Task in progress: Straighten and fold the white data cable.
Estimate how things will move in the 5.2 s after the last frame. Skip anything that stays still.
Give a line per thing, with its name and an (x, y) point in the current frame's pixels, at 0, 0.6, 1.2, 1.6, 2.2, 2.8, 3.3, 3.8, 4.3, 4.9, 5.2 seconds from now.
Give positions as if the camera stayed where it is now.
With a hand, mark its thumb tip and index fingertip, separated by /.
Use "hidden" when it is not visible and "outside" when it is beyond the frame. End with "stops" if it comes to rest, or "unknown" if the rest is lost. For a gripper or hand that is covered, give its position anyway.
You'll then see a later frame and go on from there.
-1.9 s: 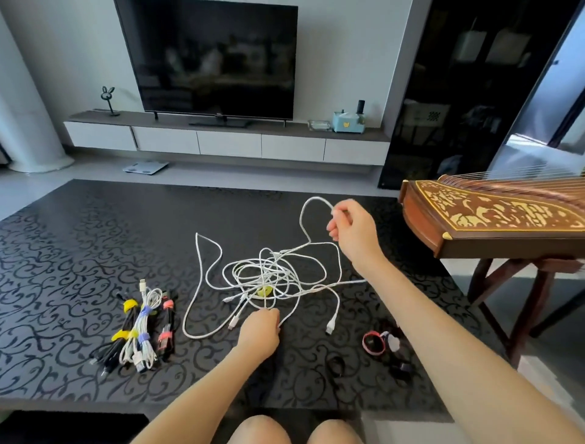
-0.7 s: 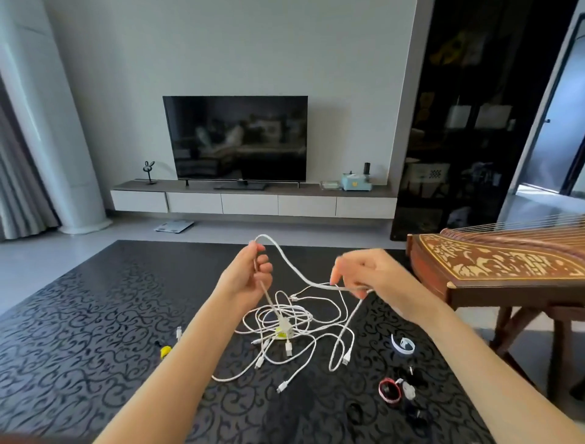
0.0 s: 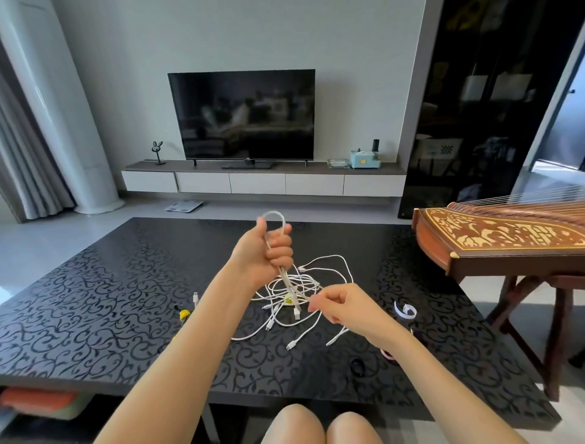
thick white data cable: (285, 265) (290, 256) (295, 251) (290, 238) (222, 178) (235, 217) (237, 257) (276, 275) (290, 266) (265, 244) (212, 227)
left hand: (261, 216)/(287, 229) (310, 233)/(300, 254) (316, 252)/(308, 263) (305, 227)/(304, 233) (214, 140)/(211, 151) (205, 182)/(203, 193) (241, 211)/(236, 218) (303, 266)/(296, 272) (306, 245)/(310, 270) (260, 208)/(267, 223) (215, 191)/(206, 208)
right hand: (307, 296)/(307, 313) (296, 234)/(298, 238) (302, 216)/(302, 223) (316, 207)/(312, 210) (305, 286)/(297, 302) (283, 113)/(277, 125) (297, 231)/(292, 231) (287, 221)/(294, 230) (291, 215)/(297, 223) (291, 271)/(263, 302) (305, 318)/(307, 340)

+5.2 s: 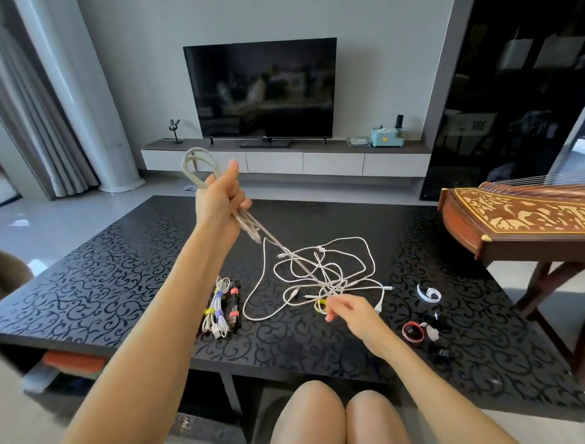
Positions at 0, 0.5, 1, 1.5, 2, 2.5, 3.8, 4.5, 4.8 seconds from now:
thick white data cable: (233, 203) (264, 235) (289, 232) (314, 222) (326, 217) (279, 169) (233, 144) (287, 168) (308, 199)
left hand: (236, 165)/(227, 183) (272, 177)/(275, 217) (307, 208)/(311, 220) (331, 204)/(334, 222) (340, 195)/(345, 211) (279, 131)/(282, 152) (238, 105)/(231, 128) (293, 100)/(311, 148) (354, 162)/(334, 183)
right hand: (326, 298)/(328, 320) (287, 193)/(278, 203) (313, 189)/(309, 184) (328, 183)/(329, 198) (335, 171)/(335, 179) (315, 236)/(310, 254) (334, 70)/(357, 78) (326, 150)/(330, 163) (319, 149)/(319, 158)

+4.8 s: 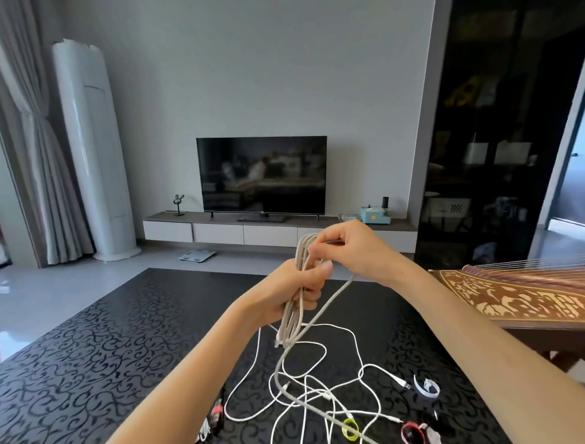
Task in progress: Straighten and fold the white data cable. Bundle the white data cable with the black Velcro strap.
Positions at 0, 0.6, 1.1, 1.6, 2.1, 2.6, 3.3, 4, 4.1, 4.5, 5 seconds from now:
thick white data cable: (297, 293) (308, 308) (310, 319) (300, 303) (258, 300) (311, 377) (343, 378) (364, 384) (368, 383) (341, 400) (400, 409)
black Velcro strap: outside outside outside outside outside outside outside outside outside outside (438, 413)
left hand: (337, 263)/(321, 278) (330, 276)/(324, 299) (336, 296)/(334, 318) (307, 267)/(312, 289) (276, 265)/(268, 285) (361, 364)/(334, 376) (370, 380)/(356, 374) (376, 391)/(369, 377) (386, 384)/(373, 377) (362, 372)/(354, 387) (429, 411)/(415, 410)
right hand: (307, 248)/(307, 256) (337, 254)/(334, 258) (324, 269)/(326, 285) (318, 304)/(311, 307) (349, 368)/(342, 374) (333, 344)/(344, 338) (345, 353)/(363, 367) (380, 375)/(381, 386) (388, 366)/(389, 378) outside (441, 422)/(440, 422)

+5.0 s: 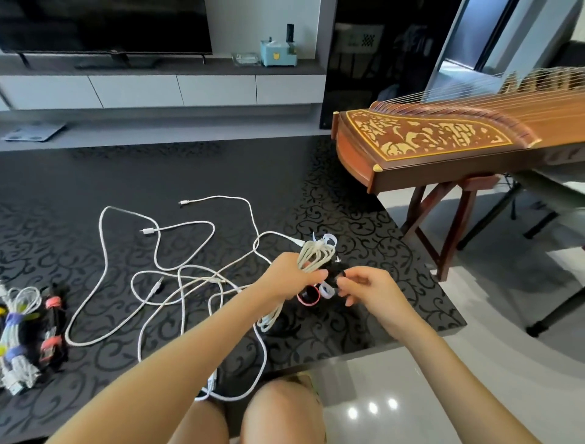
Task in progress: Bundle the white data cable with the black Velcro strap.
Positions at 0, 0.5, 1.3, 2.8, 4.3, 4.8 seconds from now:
thick white data cable: (294, 279) (295, 255) (271, 275) (249, 309) (252, 333) (253, 363)
black Velcro strap: (335, 275) (336, 259) (324, 280) (303, 280) (299, 318) (290, 365)
left hand: (326, 272)/(311, 277) (315, 247)/(309, 249) (309, 269)/(284, 275) (270, 255)/(251, 292) (295, 321)/(273, 337) (283, 335)/(274, 358)
right hand: (336, 280)/(335, 281) (349, 266)/(348, 260) (328, 288)/(328, 305) (318, 261)/(290, 267) (305, 279)/(298, 290) (333, 336)/(315, 354)

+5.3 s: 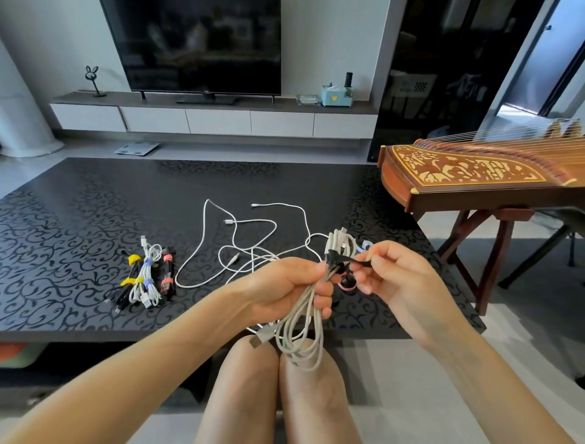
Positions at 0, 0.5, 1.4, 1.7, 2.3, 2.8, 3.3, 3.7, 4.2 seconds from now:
thick white data cable: (313, 300) (317, 285) (311, 291) (310, 293) (324, 298) (325, 287) stops
black Velcro strap: (340, 261) (336, 269) (349, 271) (354, 276) (353, 272) (344, 273) (355, 278) (356, 275) (357, 273)
left hand: (333, 269)/(340, 283) (325, 266)/(322, 284) (336, 264)/(351, 281) (342, 268)/(352, 286) (344, 271)/(359, 286) (326, 282)/(328, 283) (341, 276)/(346, 269) (341, 271)/(332, 284) (344, 262)/(341, 280)
right hand: (367, 260)/(359, 265) (337, 271)/(339, 286) (360, 283)/(336, 284) (360, 283)/(340, 287) (365, 283)/(346, 289) (353, 287)/(343, 297) (363, 287)/(351, 299) (363, 288)/(347, 296) (360, 287)/(358, 305)

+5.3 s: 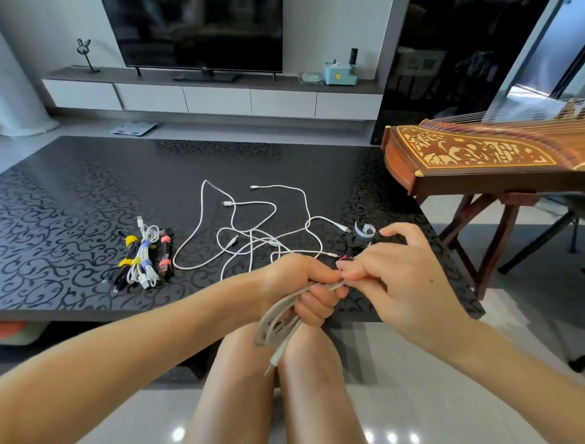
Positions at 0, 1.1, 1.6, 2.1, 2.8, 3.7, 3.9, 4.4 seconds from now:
thick white data cable: (306, 298) (295, 294) (305, 253) (285, 238) (325, 237) (334, 236) (341, 232) (334, 239)
black Velcro strap: hidden (346, 287) (306, 278) (286, 256) (324, 253) (334, 249) (336, 248) (326, 261)
black Velcro strap: (358, 247) (358, 247) (358, 247) (355, 238) (358, 200) (411, 215) (414, 226) (390, 210)
right hand: (345, 269)/(346, 278) (333, 287)/(341, 297) (312, 276)/(306, 299) (359, 249)/(351, 238) (358, 208)/(356, 213) (399, 225)/(397, 225) (403, 239)/(401, 236) (363, 223)/(366, 223)

